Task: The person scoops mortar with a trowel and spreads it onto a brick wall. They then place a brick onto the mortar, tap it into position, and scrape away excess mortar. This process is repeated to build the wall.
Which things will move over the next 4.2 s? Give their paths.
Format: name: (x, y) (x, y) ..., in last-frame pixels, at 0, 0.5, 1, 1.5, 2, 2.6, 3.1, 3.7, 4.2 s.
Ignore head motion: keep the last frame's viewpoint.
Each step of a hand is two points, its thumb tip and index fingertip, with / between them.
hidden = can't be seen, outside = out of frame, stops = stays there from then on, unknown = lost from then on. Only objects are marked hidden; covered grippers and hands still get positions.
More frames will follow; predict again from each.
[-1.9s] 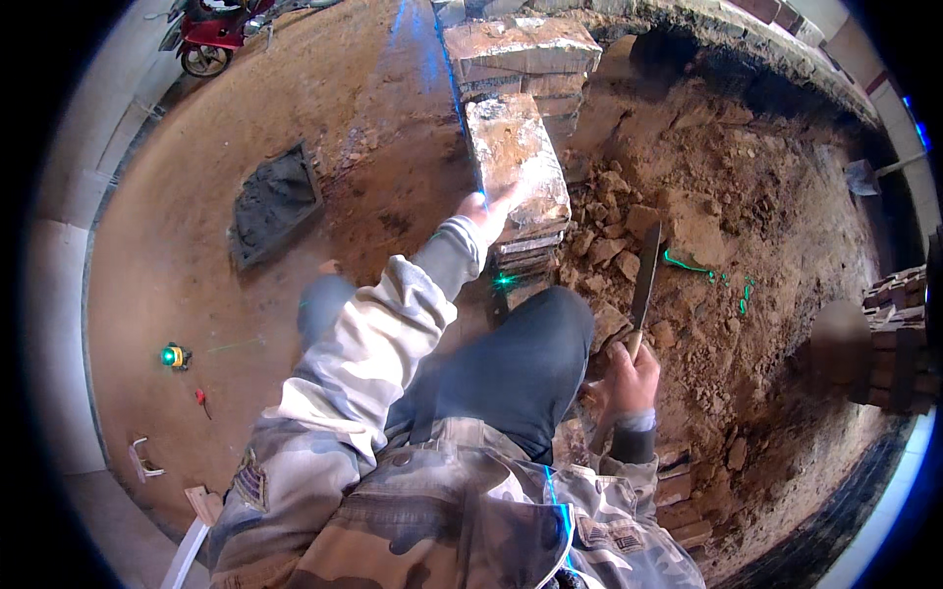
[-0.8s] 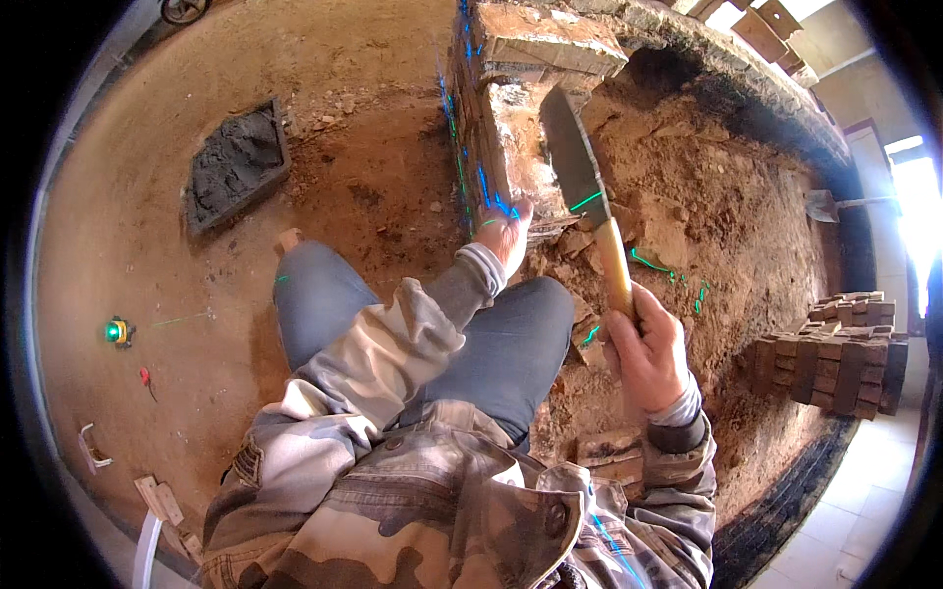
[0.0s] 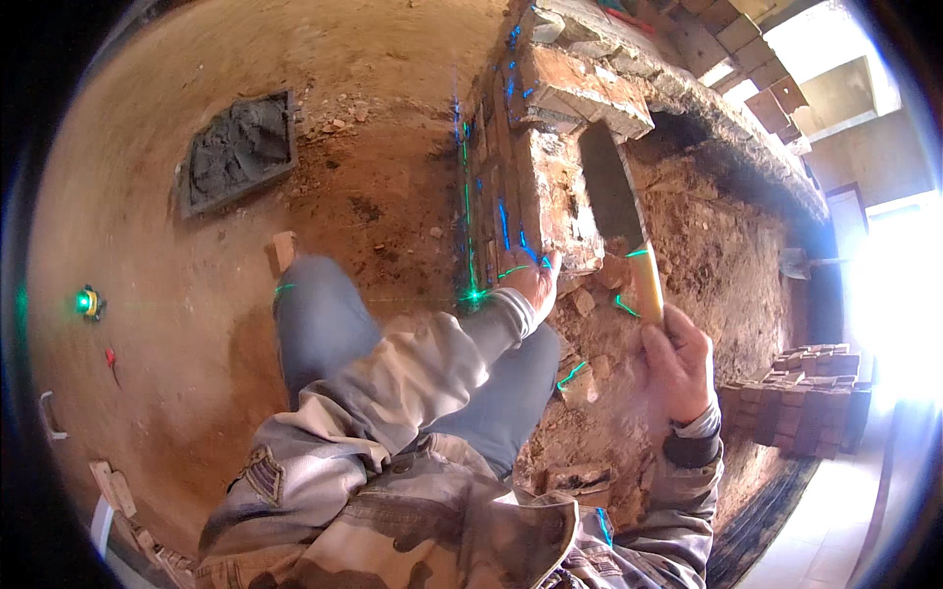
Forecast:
wooden-handled brick trowel: (625, 228) (597, 209) (603, 223) (645, 230) (601, 234) (594, 250) (590, 257) (635, 241) (615, 223)
left hand: (550, 254)/(523, 257) (546, 245)/(530, 255) (521, 221)/(491, 216) (484, 244)/(533, 228) (494, 245)/(525, 228) (493, 249)/(526, 228) (496, 253)/(520, 233) (507, 252)/(530, 231) (508, 252)/(526, 230)
right hand: (648, 329)/(637, 316) (623, 297)/(613, 288) (628, 306)/(622, 302) (662, 330)/(650, 311) (624, 334)/(622, 306) (581, 351)/(594, 326) (578, 359)/(589, 335) (650, 335)/(637, 309) (631, 308)/(616, 290)

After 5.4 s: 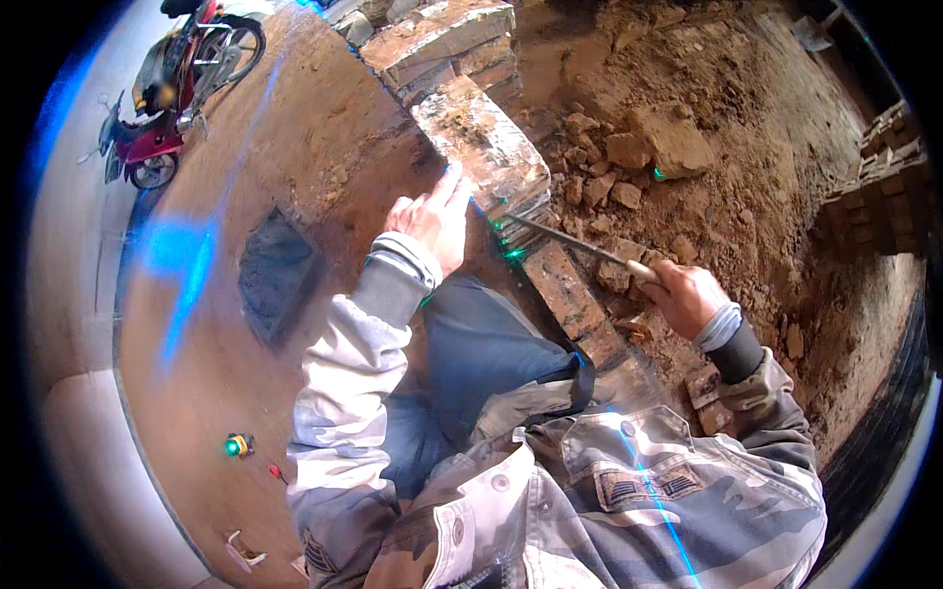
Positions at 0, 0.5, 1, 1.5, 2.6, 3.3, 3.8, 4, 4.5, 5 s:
wooden-handled brick trowel: (584, 246) (647, 208) (558, 113) (613, 233) (474, 286) (418, 195) (439, 228) (421, 189) (426, 139) (505, 94)
left hand: (455, 222)/(461, 181) (459, 218)/(467, 181) (364, 301)/(344, 278) (359, 306)/(343, 291) (329, 295)/(326, 310) (312, 293)/(310, 310) (316, 300)/(313, 315) (315, 300)/(313, 315) (324, 303)/(320, 319) (337, 305)/(332, 317)
right hand: (648, 288)/(661, 283) (694, 276)/(705, 266) (600, 182)/(601, 186) (672, 270)/(688, 277) (504, 320)/(519, 335) (426, 225)/(438, 239) (445, 253)/(454, 271) (421, 225)/(432, 239) (464, 233)/(487, 235) (552, 161)/(544, 203)

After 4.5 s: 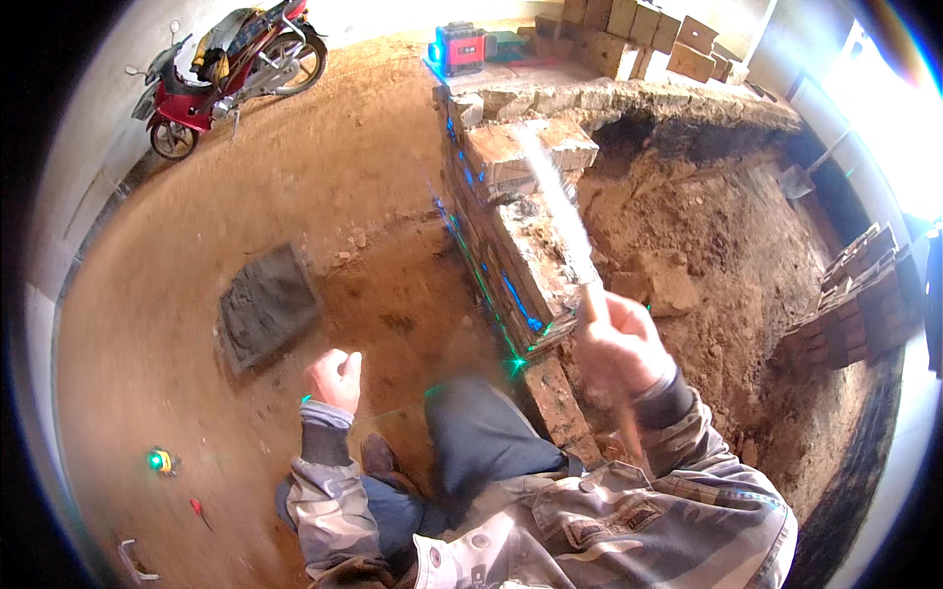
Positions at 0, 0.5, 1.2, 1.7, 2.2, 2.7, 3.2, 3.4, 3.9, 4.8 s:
wooden-handled brick trowel: (572, 243) (621, 228) (623, 297) (556, 189) (511, 150) (572, 184) (616, 199) (591, 212) (487, 253) (332, 323)
left hand: (356, 356)/(344, 370) (361, 363)/(350, 373) (314, 400)/(307, 406) (298, 461)/(296, 469) (429, 403)/(415, 404) (486, 373)/(464, 367) (551, 309)/(499, 307) (545, 309)/(499, 310) (523, 309)/(506, 311) (402, 471)/(394, 471)
right hand: (589, 324)/(592, 330) (642, 285)/(623, 315) (670, 318)/(668, 301) (602, 201)/(600, 196) (573, 164)/(576, 153) (603, 234)/(629, 225) (640, 245)/(653, 241) (630, 251)/(638, 242) (684, 281)/(695, 274) (366, 348)/(384, 351)

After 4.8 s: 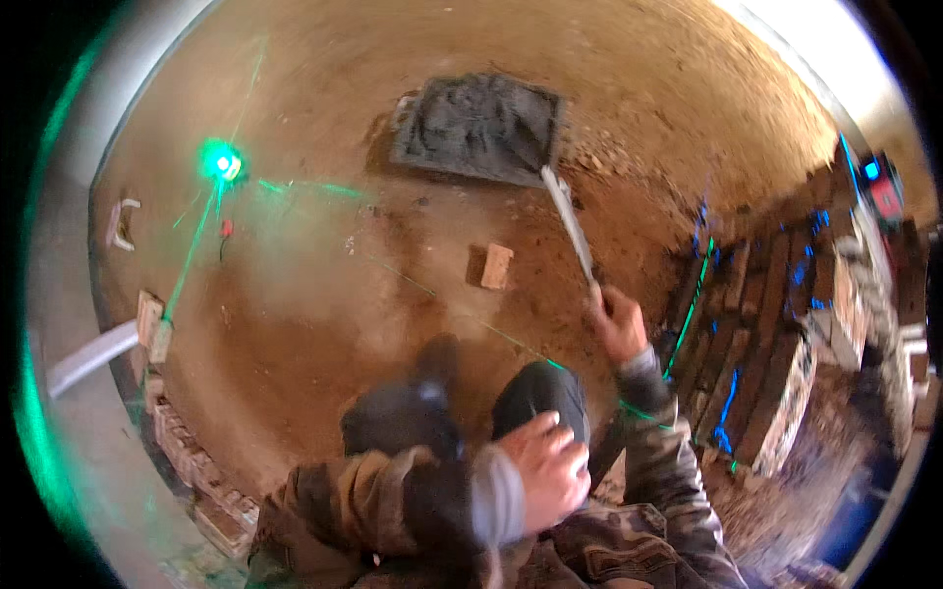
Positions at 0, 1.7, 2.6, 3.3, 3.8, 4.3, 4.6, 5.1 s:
wooden-handled brick trowel: (575, 236) (814, 391) (804, 405) (807, 389) (774, 427) (765, 380) (746, 382) (734, 365)
left hand: (569, 494)/(558, 485) (549, 368)/(535, 360) (547, 368)/(534, 360) (559, 368)/(545, 363) (568, 370)/(556, 361) (560, 363)/(546, 353) (559, 368)/(544, 357) (554, 376)/(540, 368)
right hand: (589, 298)/(596, 313) (797, 439)/(796, 435) (791, 459)/(803, 438) (785, 447)/(801, 423) (758, 471)/(767, 446) (750, 407)/(749, 392) (734, 412)/(729, 397) (726, 391)/(713, 388)

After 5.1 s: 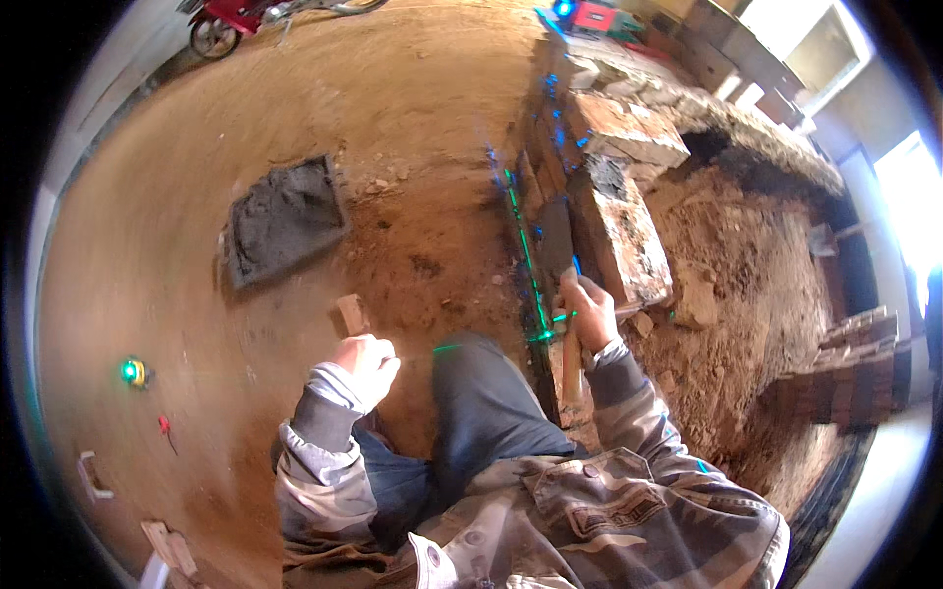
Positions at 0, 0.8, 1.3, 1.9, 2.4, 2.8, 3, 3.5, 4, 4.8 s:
wooden-handled brick trowel: (561, 253) (351, 238) (451, 220) (494, 157) (533, 166) (492, 254) (522, 325) (552, 277) (543, 276) (548, 289)
left hand: (398, 362)/(388, 364) (396, 478)/(391, 472) (392, 402)/(386, 405) (399, 374)/(390, 373) (398, 374)/(390, 372) (402, 370)/(393, 370) (405, 368)/(394, 368) (409, 364)/(396, 363) stops
right hand: (569, 278)/(560, 284) (358, 255)/(374, 271) (474, 269)/(473, 239) (531, 199)/(520, 177) (537, 195)/(536, 178) (510, 318)/(517, 300) (527, 375)/(538, 380) (559, 338)/(569, 336) (549, 340)/(558, 336) (555, 354)/(566, 347)

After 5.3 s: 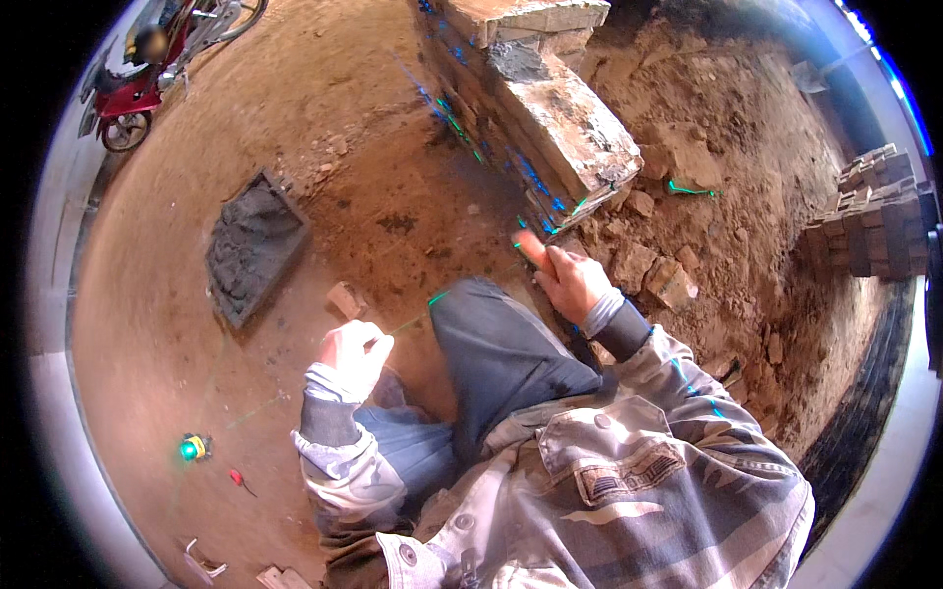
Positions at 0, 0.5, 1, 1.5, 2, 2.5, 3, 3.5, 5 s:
wooden-handled brick trowel: (502, 214) (513, 204) (518, 221) (625, 359) (643, 405) (647, 406) (651, 408) (645, 414) (640, 435)
left hand: (388, 341)/(377, 346) (396, 340)/(385, 345) (400, 337)/(388, 343) (401, 345)/(391, 346) (397, 349)/(390, 348) (397, 364)/(392, 359) (399, 369)/(394, 368) (463, 295)/(451, 301) (552, 416)/(547, 405)
right hand: (543, 273)/(554, 265) (549, 278)/(563, 273) (564, 299)/(574, 283) (658, 420)/(667, 411) (669, 450)/(677, 449) (668, 453)/(681, 451) (675, 450)/(686, 453) (658, 454)/(669, 463) (601, 458)/(606, 459)

